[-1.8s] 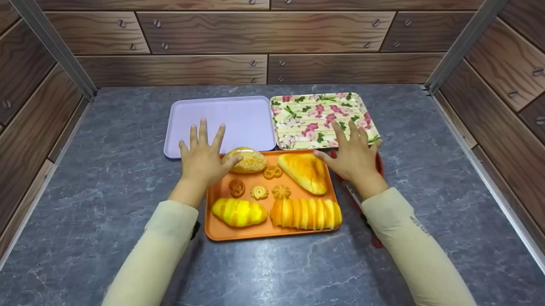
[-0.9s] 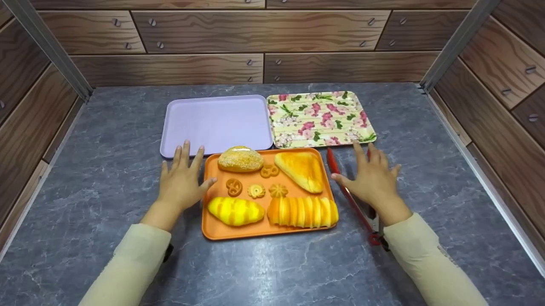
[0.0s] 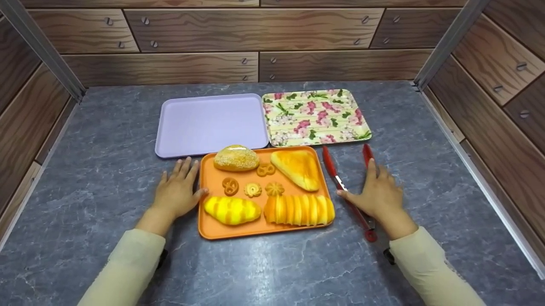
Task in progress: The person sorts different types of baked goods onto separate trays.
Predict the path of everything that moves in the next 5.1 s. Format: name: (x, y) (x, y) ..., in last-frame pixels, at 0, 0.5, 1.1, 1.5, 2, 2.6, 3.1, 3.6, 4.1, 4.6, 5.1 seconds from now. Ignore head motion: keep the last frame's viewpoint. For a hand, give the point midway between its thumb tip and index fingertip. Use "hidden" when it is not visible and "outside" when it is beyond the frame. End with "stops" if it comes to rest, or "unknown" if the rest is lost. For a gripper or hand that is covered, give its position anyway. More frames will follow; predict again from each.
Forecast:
red and steel tongs: (354, 190) (353, 187) (354, 187) (355, 186) (368, 173) (368, 161) (364, 160) (353, 165) (342, 172) (338, 178) (338, 177)
right hand: (362, 179) (364, 184) (363, 183) (365, 183) (378, 165) (370, 165) (367, 159) (355, 172) (345, 182) (344, 183) (342, 185)

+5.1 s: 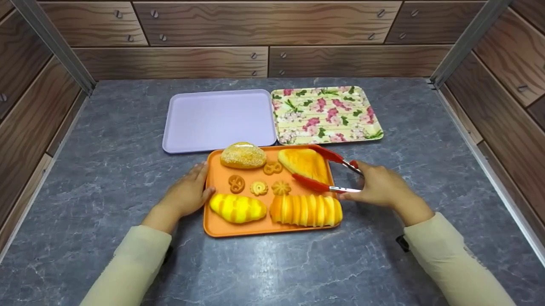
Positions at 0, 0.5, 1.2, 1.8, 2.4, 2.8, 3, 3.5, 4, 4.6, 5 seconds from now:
red and steel tongs: (347, 178) (350, 177) (358, 153) (372, 127) (370, 119) (376, 114) (374, 116) (374, 115) (373, 109) (361, 120) (351, 136)
triangular toasted bread: (307, 166) (308, 162) (319, 136) (338, 108) (343, 101) (351, 98) (349, 100) stops
right hand: (351, 186) (353, 186) (364, 162) (376, 135) (374, 127) (382, 123) (379, 124) (378, 124) (379, 116) (362, 125) (353, 143)

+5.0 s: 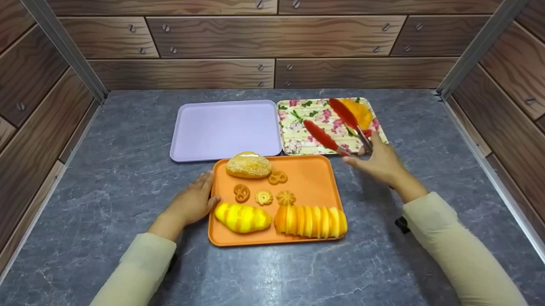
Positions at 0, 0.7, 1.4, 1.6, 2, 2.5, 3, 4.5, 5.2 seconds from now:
red and steel tongs: (356, 147) (352, 172) (357, 200) (356, 207) (357, 216) (357, 216) (359, 212) (363, 144) (352, 132)
long ridged orange loaf: (311, 221) (311, 221) (311, 221) (311, 221) (311, 221) (310, 219) (311, 216) (324, 128) (327, 113)
right hand: (358, 154) (357, 182) (362, 209) (361, 214) (365, 224) (363, 220) (363, 217) (368, 150) (355, 142)

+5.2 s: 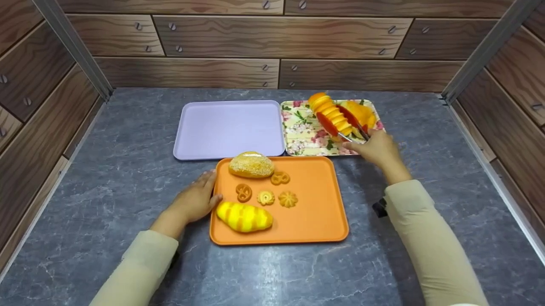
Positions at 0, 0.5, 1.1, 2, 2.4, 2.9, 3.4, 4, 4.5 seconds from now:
red and steel tongs: (355, 134) (345, 133) (342, 133) (340, 134) (343, 126) (337, 130) (318, 147) (300, 168) (297, 173)
right hand: (359, 144) (351, 147) (345, 148) (344, 146) (347, 136) (344, 137) (323, 155) (309, 177) (306, 183)

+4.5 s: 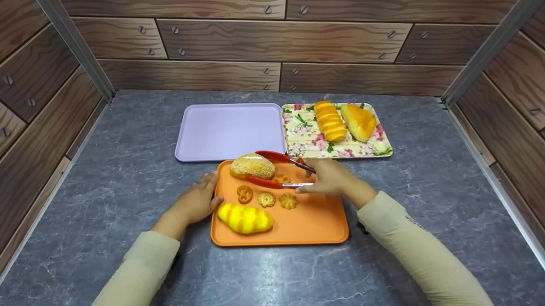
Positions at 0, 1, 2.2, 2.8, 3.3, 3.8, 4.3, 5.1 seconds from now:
red and steel tongs: (297, 175) (304, 160) (318, 139) (319, 141) (319, 141) (319, 140) (324, 135) (306, 160)
oval sesame bun: (252, 167) (260, 140) (295, 115) (300, 119) stops
right hand: (306, 185) (312, 172) (323, 147) (328, 148) (329, 148) (328, 147) (334, 138) (313, 164)

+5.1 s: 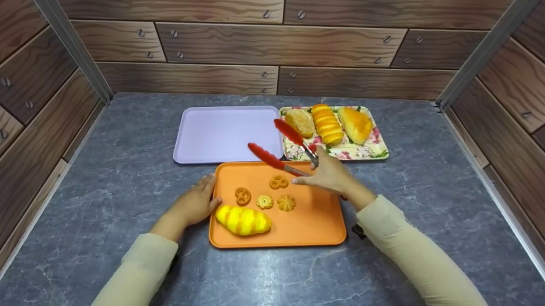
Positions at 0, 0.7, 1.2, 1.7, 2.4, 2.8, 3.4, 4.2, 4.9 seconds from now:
red and steel tongs: (303, 162) (298, 210) (294, 221) (292, 221) (302, 211) (314, 196) (336, 174) (347, 154) (346, 152)
yellow striped croissant: (244, 220) (244, 220) (244, 220) (243, 220) (250, 207) (264, 191) (290, 163) (308, 143) (308, 145)
right hand: (310, 166) (304, 215) (301, 224) (299, 224) (307, 217) (320, 204) (342, 186) (353, 162) (353, 159)

